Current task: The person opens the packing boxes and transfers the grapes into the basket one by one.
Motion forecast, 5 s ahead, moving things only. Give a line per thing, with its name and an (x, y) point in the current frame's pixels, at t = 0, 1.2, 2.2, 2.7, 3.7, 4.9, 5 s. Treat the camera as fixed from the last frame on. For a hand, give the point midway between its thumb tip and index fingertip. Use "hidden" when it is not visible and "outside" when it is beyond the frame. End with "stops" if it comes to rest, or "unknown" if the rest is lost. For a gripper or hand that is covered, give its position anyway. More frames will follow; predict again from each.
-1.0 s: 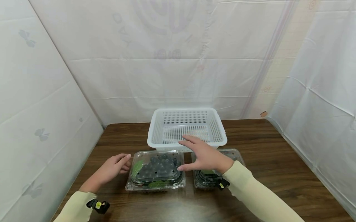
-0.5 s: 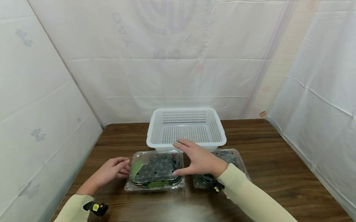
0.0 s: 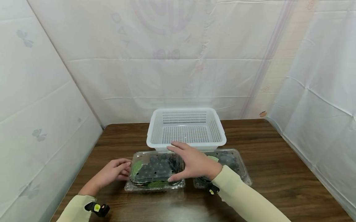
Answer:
right hand: (164, 163) (149, 175) (141, 179) (141, 179) (137, 181) (131, 179) (131, 179)

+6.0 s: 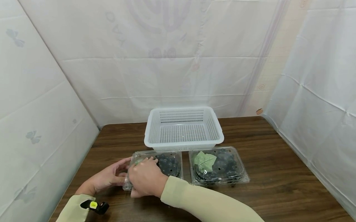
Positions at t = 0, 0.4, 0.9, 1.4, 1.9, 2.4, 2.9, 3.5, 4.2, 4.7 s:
right hand: (129, 180) (129, 182) (129, 181) (127, 180) (129, 181) (134, 180) (143, 178) (157, 177) (158, 172) (155, 167)

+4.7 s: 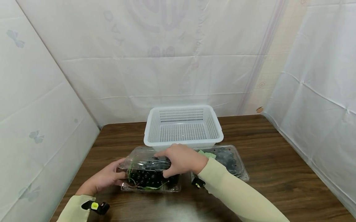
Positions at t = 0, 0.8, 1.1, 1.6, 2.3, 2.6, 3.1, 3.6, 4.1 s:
clear plastic clamshell box: (151, 171) (144, 171) (141, 171) (133, 170) (125, 168) stops
bunch of dark grapes with green leaves: (151, 173) (144, 174) (138, 174) (127, 174) (120, 170) stops
left hand: (124, 166) (118, 162) (116, 158) (113, 152) (115, 146) (116, 146) (117, 146) (113, 141) (91, 159)
right hand: (154, 166) (147, 156) (146, 151) (143, 146) (140, 146) (137, 147) (135, 144) (133, 139) (133, 137)

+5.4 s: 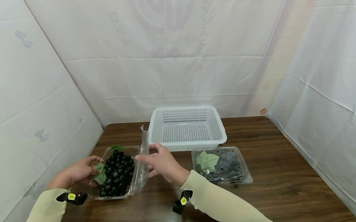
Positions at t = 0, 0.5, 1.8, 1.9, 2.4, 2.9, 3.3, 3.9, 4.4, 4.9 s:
clear plastic clamshell box: (125, 171) (125, 173) (131, 177) (132, 176) (135, 176) (135, 176) (135, 175) (138, 176) (146, 176) (150, 176)
bunch of dark grapes with green leaves: (117, 173) (116, 175) (116, 175) (116, 175) (117, 174) (119, 174) (118, 174) (122, 175) (130, 175) (132, 175)
left hand: (95, 169) (94, 169) (94, 168) (94, 168) (95, 168) (96, 168) (97, 168) (101, 168) (109, 168) (112, 169)
right hand: (137, 152) (143, 160) (164, 175) (166, 175) (165, 169) (143, 173) (135, 173) (138, 173) (144, 176) (147, 175)

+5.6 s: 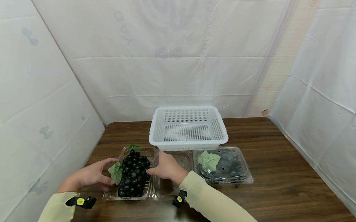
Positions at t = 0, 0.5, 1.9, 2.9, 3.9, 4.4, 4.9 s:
right hand: (146, 165) (137, 164) (124, 164) (124, 166) (126, 165) stops

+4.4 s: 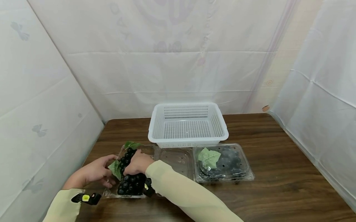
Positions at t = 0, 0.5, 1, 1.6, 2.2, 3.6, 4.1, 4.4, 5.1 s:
bunch of dark grapes with green leaves: (132, 171) (133, 171) (132, 171) (132, 170) (131, 170) (131, 167) (131, 163) (131, 160) (133, 152)
right hand: (125, 161) (126, 161) (126, 161) (126, 160) (124, 160) (124, 155) (125, 150) (126, 147) (128, 138)

